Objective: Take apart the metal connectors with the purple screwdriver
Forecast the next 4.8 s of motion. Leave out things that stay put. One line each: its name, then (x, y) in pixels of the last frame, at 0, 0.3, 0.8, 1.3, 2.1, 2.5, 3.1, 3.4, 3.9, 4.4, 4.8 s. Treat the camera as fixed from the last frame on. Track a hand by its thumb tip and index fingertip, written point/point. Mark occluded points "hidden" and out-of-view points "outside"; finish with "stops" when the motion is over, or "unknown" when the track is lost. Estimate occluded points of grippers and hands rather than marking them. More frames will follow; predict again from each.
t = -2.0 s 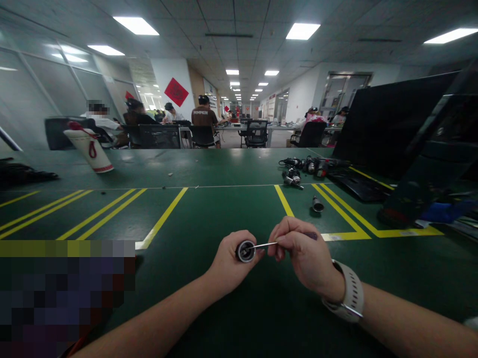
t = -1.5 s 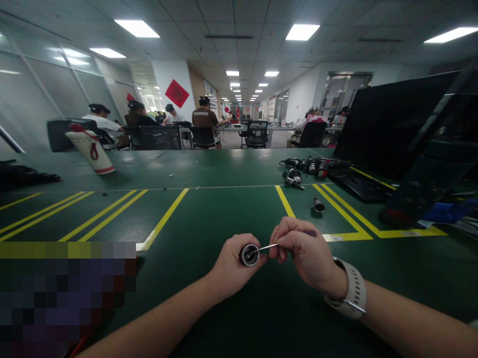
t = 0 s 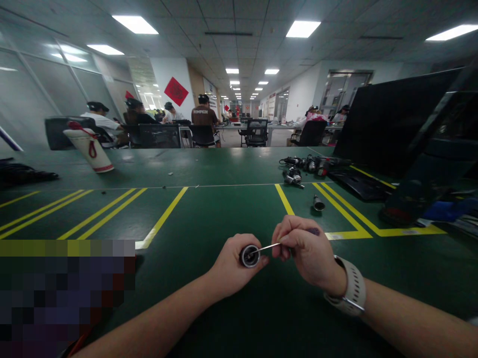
purple screwdriver: (286, 241) (289, 246) (290, 244) (291, 243) (291, 248) (292, 238) (292, 252) (291, 241) (290, 255) (293, 256) (292, 247)
left hand: (269, 260)/(261, 263) (268, 260)/(260, 264) (268, 259)/(260, 261) (269, 257)/(258, 260) (267, 256)/(257, 257) (269, 255)/(259, 257) (270, 260)/(262, 255) (269, 260)/(263, 257) (268, 256)/(260, 255) stops
right hand: (284, 242)/(283, 246) (281, 248)/(280, 253) (284, 246)/(283, 252) (283, 245)/(284, 250) (280, 247)/(279, 256) (285, 240)/(286, 245) (281, 252)/(287, 265) (283, 243)/(285, 251) (279, 255)/(285, 268) (281, 254)/(288, 270) (284, 247)/(290, 259)

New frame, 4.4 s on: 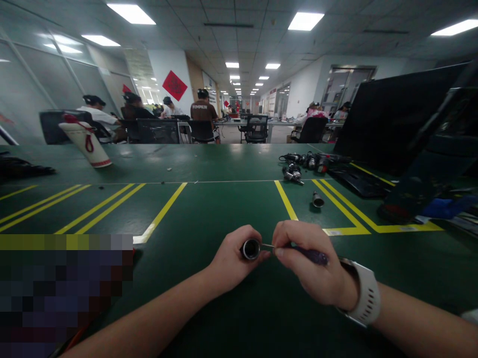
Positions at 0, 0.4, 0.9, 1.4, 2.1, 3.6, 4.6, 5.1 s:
purple screwdriver: (291, 251) (290, 242) (290, 246) (290, 244) (281, 277) (286, 257) (288, 248) (288, 236)
left hand: (269, 255)/(261, 252) (270, 257)/(261, 248) (265, 252)/(259, 247) (265, 254)/(260, 254) (258, 247)/(254, 251) (264, 254)/(258, 249) (259, 252)/(259, 252) (262, 248)/(255, 244)
right hand: (280, 249)/(286, 265) (282, 243)/(288, 254) (280, 244)/(287, 258) (280, 243)/(285, 253) (275, 279)/(281, 295) (277, 256)/(281, 271) (277, 248)/(283, 262) (281, 238)/(282, 245)

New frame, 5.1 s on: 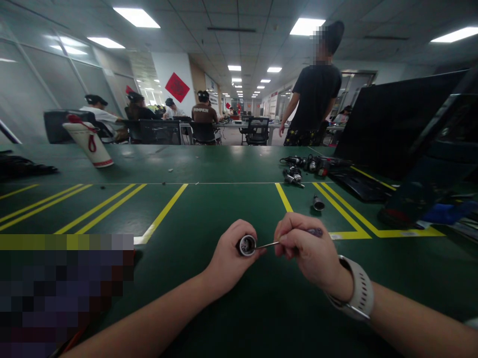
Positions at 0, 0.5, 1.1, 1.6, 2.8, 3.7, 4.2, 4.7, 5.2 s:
purple screwdriver: (289, 240) (289, 241) (289, 249) (290, 246) (278, 238) (281, 240) (278, 236) (265, 243) (301, 196)
black and silver metal connector: (246, 245) (250, 248) (252, 256) (252, 257) (242, 237) (237, 237) (239, 235) (251, 245) (270, 228)
left hand: (263, 251)/(256, 246) (268, 258)/(262, 253) (269, 266)/(263, 257) (267, 261)/(259, 261) (256, 245)/(255, 238) (256, 241)/(246, 241) (253, 242)/(248, 233) (252, 257)/(263, 223) (256, 251)/(260, 219)
right hand: (282, 241)/(283, 248) (279, 242)/(280, 249) (279, 249)/(284, 260) (281, 246)/(281, 255) (272, 238)/(274, 238) (278, 239)/(278, 239) (270, 239)/(264, 233) (261, 256)/(255, 250) (302, 208)/(296, 206)

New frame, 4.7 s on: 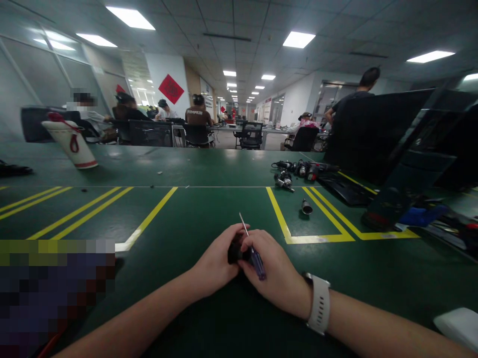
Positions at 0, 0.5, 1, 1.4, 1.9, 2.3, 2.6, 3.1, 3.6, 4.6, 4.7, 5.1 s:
purple screwdriver: (252, 249) (290, 201) (283, 191) (279, 185) (274, 179) (270, 185) (252, 235) (267, 239) (269, 241) (269, 245) (268, 249) (267, 241)
black and silver metal connector: (236, 251) (255, 234) (271, 219) (282, 210) stops
black and silver metal connector: (284, 183) (284, 183) (284, 183) (277, 184) (268, 186) (262, 187) (219, 241) (220, 246) (226, 253) stops
left hand: (240, 263)/(251, 228) (244, 256)/(248, 224) (249, 258)/(253, 229) (248, 259)/(254, 231) (249, 262)/(256, 234) (249, 253)/(248, 223) (240, 251)/(249, 231) (245, 248)/(234, 245) (244, 253)/(237, 254) stops
right hand: (247, 262)/(241, 256) (291, 212)/(285, 210) (283, 197)/(282, 194) (271, 187)/(272, 181) (268, 187)/(270, 182) (265, 195)/(264, 188) (234, 250)/(234, 233) (262, 230)/(258, 242) (259, 237)/(257, 250) (261, 238)/(258, 251) (261, 244)/(259, 260) (261, 235)/(258, 245)

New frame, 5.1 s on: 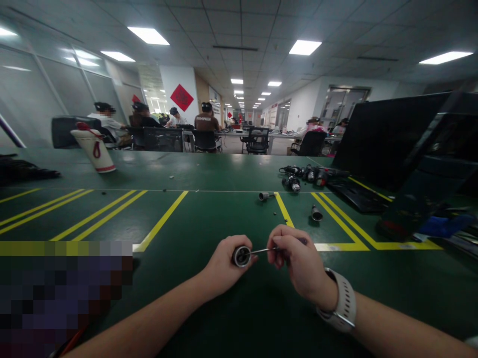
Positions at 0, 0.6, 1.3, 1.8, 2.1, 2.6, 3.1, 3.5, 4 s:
purple screwdriver: (279, 247) (279, 247) (280, 250) (282, 250) (279, 255) (278, 253) (282, 259) (281, 257) (281, 251)
left hand: (257, 260)/(250, 262) (256, 259)/(249, 260) (257, 260)/(251, 262) (258, 262)/(251, 262) (257, 259)/(251, 260) (258, 259)/(249, 257) (259, 264)/(251, 250) (260, 262)/(257, 254) (258, 266)/(253, 264)
right hand: (273, 240)/(270, 250) (273, 240)/(270, 250) (273, 243)/(270, 255) (276, 242)/(273, 254) (272, 247)/(268, 262) (273, 244)/(269, 257) (274, 251)/(272, 270) (271, 250)/(273, 271) (274, 246)/(274, 261)

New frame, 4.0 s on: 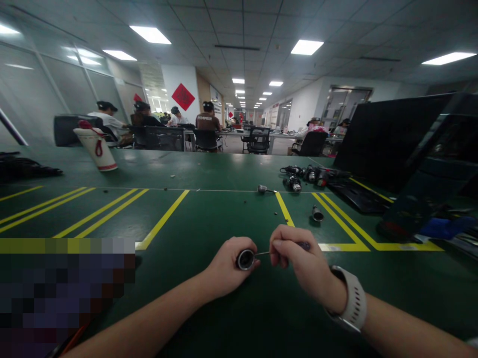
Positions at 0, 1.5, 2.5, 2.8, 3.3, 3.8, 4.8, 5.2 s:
purple screwdriver: (283, 250) (282, 254) (279, 256) (281, 253) (289, 244) (259, 256) hidden hidden
black and silver metal connector: (246, 260) (240, 249) (237, 246) (237, 245) (240, 248) (247, 256) hidden hidden
left hand: (259, 264)/(254, 263) (259, 256)/(251, 253) (258, 253)/(248, 249) (257, 253)/(249, 247) (242, 245)/(248, 249) (261, 266)/(264, 242) (272, 294)/(260, 298) (272, 294)/(261, 298)
right hand: (276, 245)/(276, 260) (275, 245)/(276, 264) (274, 249)/(270, 266) (278, 245)/(272, 260) (282, 236)/(272, 245) (261, 268)/(251, 268) (343, 220)/(335, 215) (337, 211)/(335, 212)

